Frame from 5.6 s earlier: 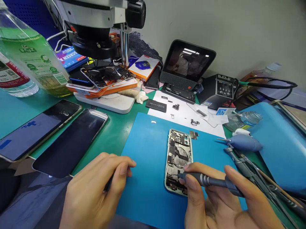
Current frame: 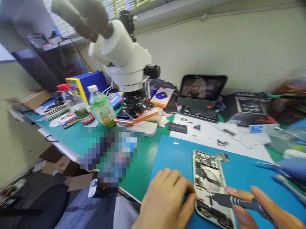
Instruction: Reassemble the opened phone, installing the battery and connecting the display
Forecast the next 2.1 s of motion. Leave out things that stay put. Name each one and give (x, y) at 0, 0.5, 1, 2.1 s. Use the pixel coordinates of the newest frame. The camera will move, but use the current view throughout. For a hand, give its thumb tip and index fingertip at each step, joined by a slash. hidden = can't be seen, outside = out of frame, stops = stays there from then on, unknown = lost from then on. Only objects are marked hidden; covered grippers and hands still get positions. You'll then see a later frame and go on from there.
left hand: (199, 196)/(198, 196) (190, 186)/(189, 183) (185, 148)/(182, 147) (193, 173)/(193, 176)

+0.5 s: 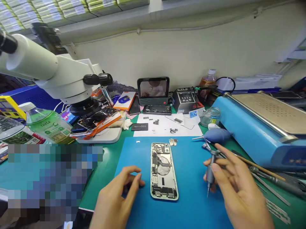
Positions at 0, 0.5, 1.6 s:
left hand: (137, 174)/(138, 171) (139, 142)/(138, 142) (143, 162)/(144, 164)
right hand: (213, 161)/(217, 144) (217, 170)/(215, 150) (212, 170)/(212, 149)

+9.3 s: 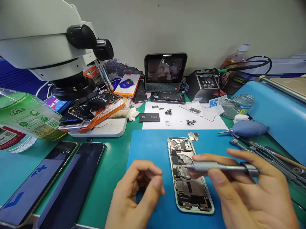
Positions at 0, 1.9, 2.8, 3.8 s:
gray precision screwdriver: (218, 167) hidden (203, 175) (202, 177)
left hand: (168, 173)/(164, 169) (180, 204)/(196, 194) (177, 201)/(196, 197) (180, 209)/(195, 198)

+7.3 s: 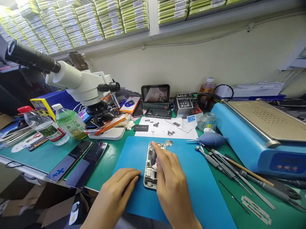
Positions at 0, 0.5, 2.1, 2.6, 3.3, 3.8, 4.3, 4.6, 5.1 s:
gray precision screwdriver: (153, 159) (151, 156) hidden hidden (155, 140) (134, 137) (150, 147) (148, 153) (150, 155)
left hand: (134, 178)/(142, 173) (135, 171)/(141, 173) unknown
right hand: (160, 162)/(152, 143) (151, 160)/(152, 142) unknown

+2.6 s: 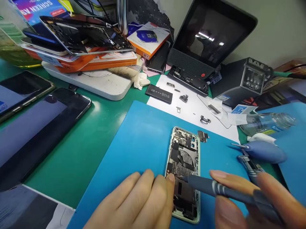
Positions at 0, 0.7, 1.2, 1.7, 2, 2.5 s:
gray precision screwdriver: hidden hidden (176, 122) (235, 179) (220, 189) (214, 184)

